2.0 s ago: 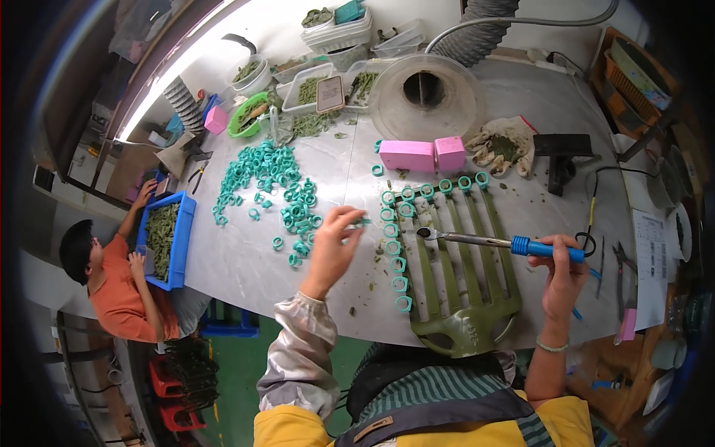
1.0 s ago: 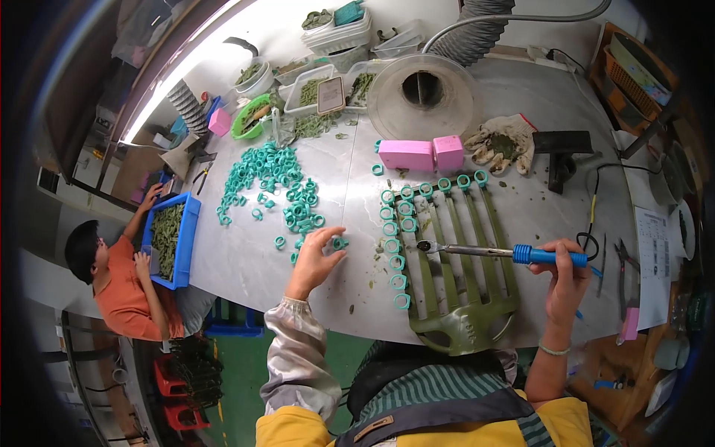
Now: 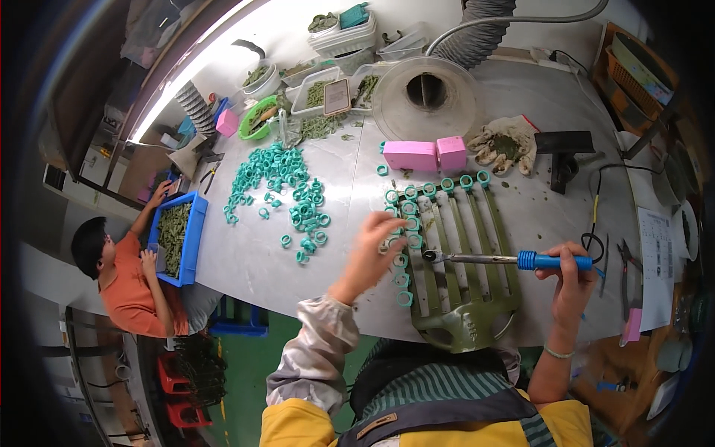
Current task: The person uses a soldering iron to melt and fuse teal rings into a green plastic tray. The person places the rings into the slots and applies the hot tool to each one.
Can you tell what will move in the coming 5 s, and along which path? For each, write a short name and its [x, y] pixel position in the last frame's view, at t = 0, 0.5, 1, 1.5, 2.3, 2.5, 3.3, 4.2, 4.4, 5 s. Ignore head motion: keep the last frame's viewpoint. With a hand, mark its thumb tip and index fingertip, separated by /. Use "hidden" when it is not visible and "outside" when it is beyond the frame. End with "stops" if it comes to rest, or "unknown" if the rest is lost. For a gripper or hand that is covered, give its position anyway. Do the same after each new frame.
blue-handled soldering iron: [517, 260] [515, 263] [517, 263] [521, 265] [521, 273] [521, 275] [516, 279] [526, 287] [531, 287] [529, 294]
teal ring: [321, 238] [326, 239] [322, 251] [333, 245] [422, 260] stops
teal ring: hidden hidden hidden hidden [319, 250] [340, 256] [421, 278] stops
teal ring: hidden hidden hidden hidden hidden hidden [306, 251] [303, 253] [333, 255] [418, 301]
left hand: [403, 241]/[406, 225] [329, 245]/[323, 235] [333, 250]/[323, 234] [338, 256]/[336, 240] [414, 266]/[424, 249] [324, 249]/[328, 234] [418, 285]/[427, 268] [313, 253]/[308, 250] [337, 261]/[333, 257] [416, 308]/[423, 289]
right hand: [567, 249]/[554, 254] [568, 252]/[554, 257] [570, 253]/[559, 253] [575, 255]/[562, 257] [570, 261]/[558, 266] [574, 260]/[560, 268] [565, 268]/[552, 271] [578, 270]/[565, 277] [584, 270]/[570, 278] [582, 277]/[567, 283]

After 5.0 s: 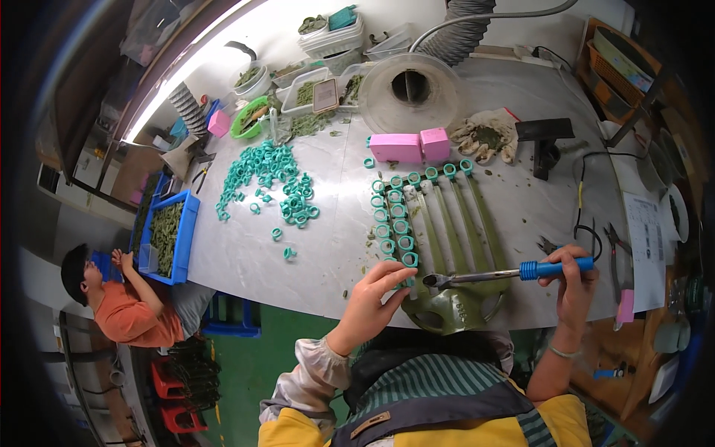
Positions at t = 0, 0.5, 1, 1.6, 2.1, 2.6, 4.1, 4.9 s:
blue-handled soldering iron: [517, 273] [520, 274] [527, 260] [499, 207] [513, 213] [515, 221] [513, 223] [519, 231]
teal ring: [288, 254] [288, 254] [288, 252] [414, 194] stops
teal ring: hidden hidden hidden hidden hidden [310, 212] [410, 210] [418, 207]
left hand: [406, 292]/[413, 272] [414, 289]/[419, 272] [291, 260]/[288, 242] [414, 205]/[419, 190] [412, 197]/[415, 182] [313, 222]/[316, 211] [409, 224]/[415, 207] [285, 198]/[277, 191]
right hand: [569, 254]/[555, 261] [568, 254]/[556, 262] [579, 241]/[568, 249] [543, 203]/[532, 204] [561, 207]/[551, 209] [565, 211]/[555, 214] [561, 216]/[549, 219] [569, 219]/[559, 222]

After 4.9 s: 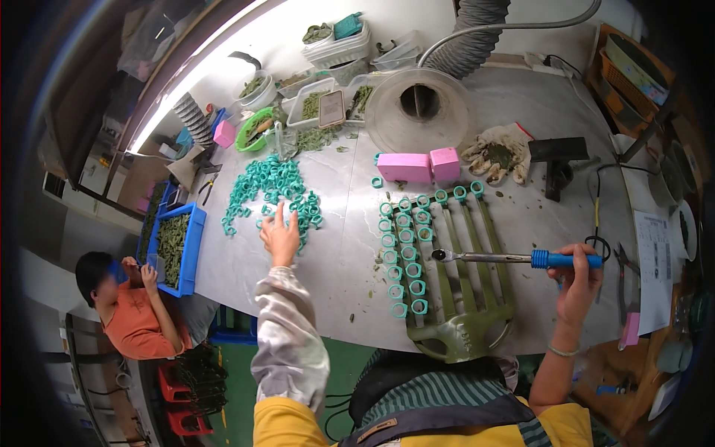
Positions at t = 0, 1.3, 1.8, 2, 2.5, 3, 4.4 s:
blue-handled soldering iron: [528, 258] [533, 263] [515, 260] [531, 267] [533, 272] [524, 274] [542, 289]
bunch of teal rings: [293, 232] [327, 271] stops
teal ring: hidden [389, 248] [431, 252] stops
teal ring: hidden [351, 230] [351, 230] [351, 230] [346, 230] [437, 270] [432, 267]
left hand: [290, 215]/[282, 207] [394, 254]/[398, 239] [428, 258]/[435, 242] [428, 257]/[434, 242] [357, 230]/[351, 228] [435, 278]/[444, 260] [369, 275]/[369, 264]
right hand: [580, 248]/[569, 250] [584, 255]/[573, 256] [560, 254]/[550, 257] [577, 260]/[567, 260] [584, 262]/[574, 264] [571, 264]/[560, 268] [595, 277]/[585, 280]

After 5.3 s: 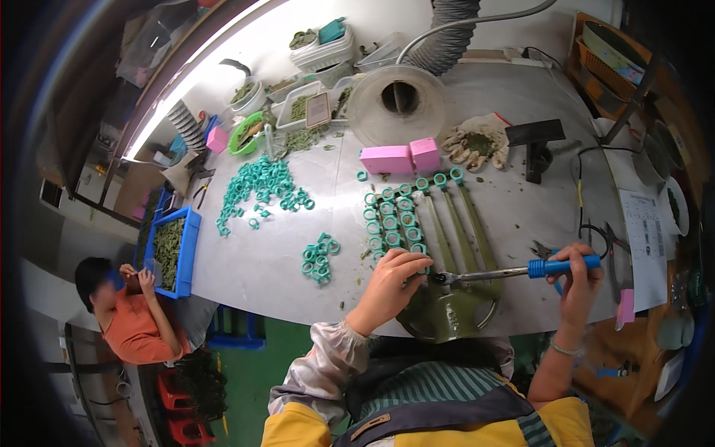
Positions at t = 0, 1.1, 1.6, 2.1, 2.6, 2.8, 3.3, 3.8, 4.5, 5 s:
blue-handled soldering iron: [526, 269] [519, 275] [540, 271] [542, 256] [527, 233] [511, 220] [512, 221] [515, 228] [504, 229] [522, 243]
teal ring: hidden [323, 232] [323, 232] [323, 232] [356, 214] [409, 204] [424, 199] stops
teal ring: hidden hidden hidden hidden hidden hidden [309, 202] [302, 201] [424, 215] [423, 215]
left hand: [420, 278]/[429, 261] [424, 297]/[433, 279] [436, 306]/[439, 283] [350, 258]/[347, 248] [357, 222]/[359, 206] [410, 212]/[415, 195] [423, 209]/[429, 195] [303, 214]/[306, 202] [425, 224]/[430, 210] [329, 221]/[326, 211]
right hand: [575, 251]/[562, 259] [567, 254]/[554, 263] [589, 254]/[577, 260] [595, 245]/[587, 245] [578, 227]/[570, 227] [557, 217]/[545, 218] [554, 218]/[545, 217] [566, 222]/[555, 222] [549, 224]/[537, 226] [574, 234]/[563, 236]

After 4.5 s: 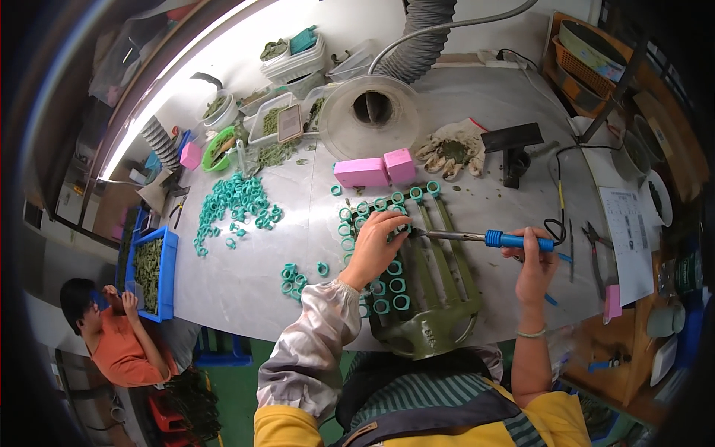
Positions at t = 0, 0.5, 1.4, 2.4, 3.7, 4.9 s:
blue-handled soldering iron: [485, 238] [505, 251] [496, 251] [513, 263] [519, 275] [523, 276]
teal ring: [323, 268] [323, 268] [323, 268] [319, 260] [413, 260] [413, 260]
left hand: [404, 236]/[408, 221] [306, 237]/[302, 228] [406, 254]/[412, 238] [321, 265]/[323, 252] [291, 263]/[290, 255] [352, 286]/[353, 275]
right hand: [531, 230]/[519, 234] [557, 239]/[546, 242] [543, 244]/[532, 247] [565, 251]/[554, 252] [570, 257]/[560, 260] [575, 262]/[566, 262]

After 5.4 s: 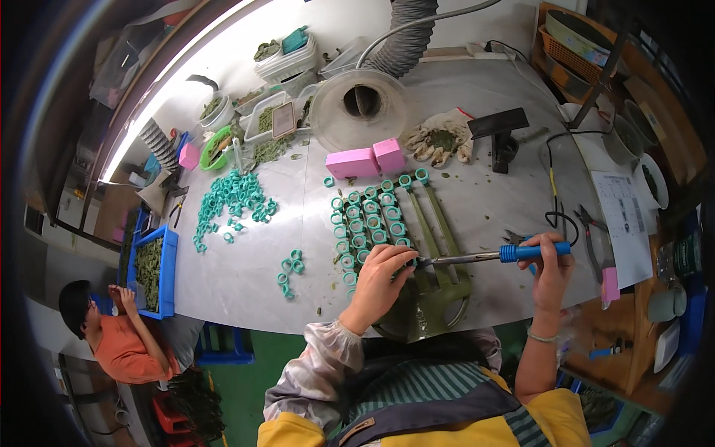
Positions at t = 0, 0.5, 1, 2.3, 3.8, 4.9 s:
blue-handled soldering iron: [498, 255] [517, 264] [516, 265] [529, 268] [494, 208] [510, 221]
teal ring: [287, 292] [288, 287] [288, 282] [413, 279] stops
teal ring: hidden hidden hidden hidden [282, 256] [370, 215]
left hand: [410, 270]/[415, 253] [300, 275]/[303, 268] [294, 281]/[294, 279] [303, 269]/[304, 261] [406, 206]/[412, 191] [371, 229]/[373, 209]
right hand: [548, 239]/[537, 241] [569, 242]/[561, 245] [569, 244]/[560, 248] [580, 246]/[571, 250] [540, 200]/[531, 201] [557, 212]/[549, 211]

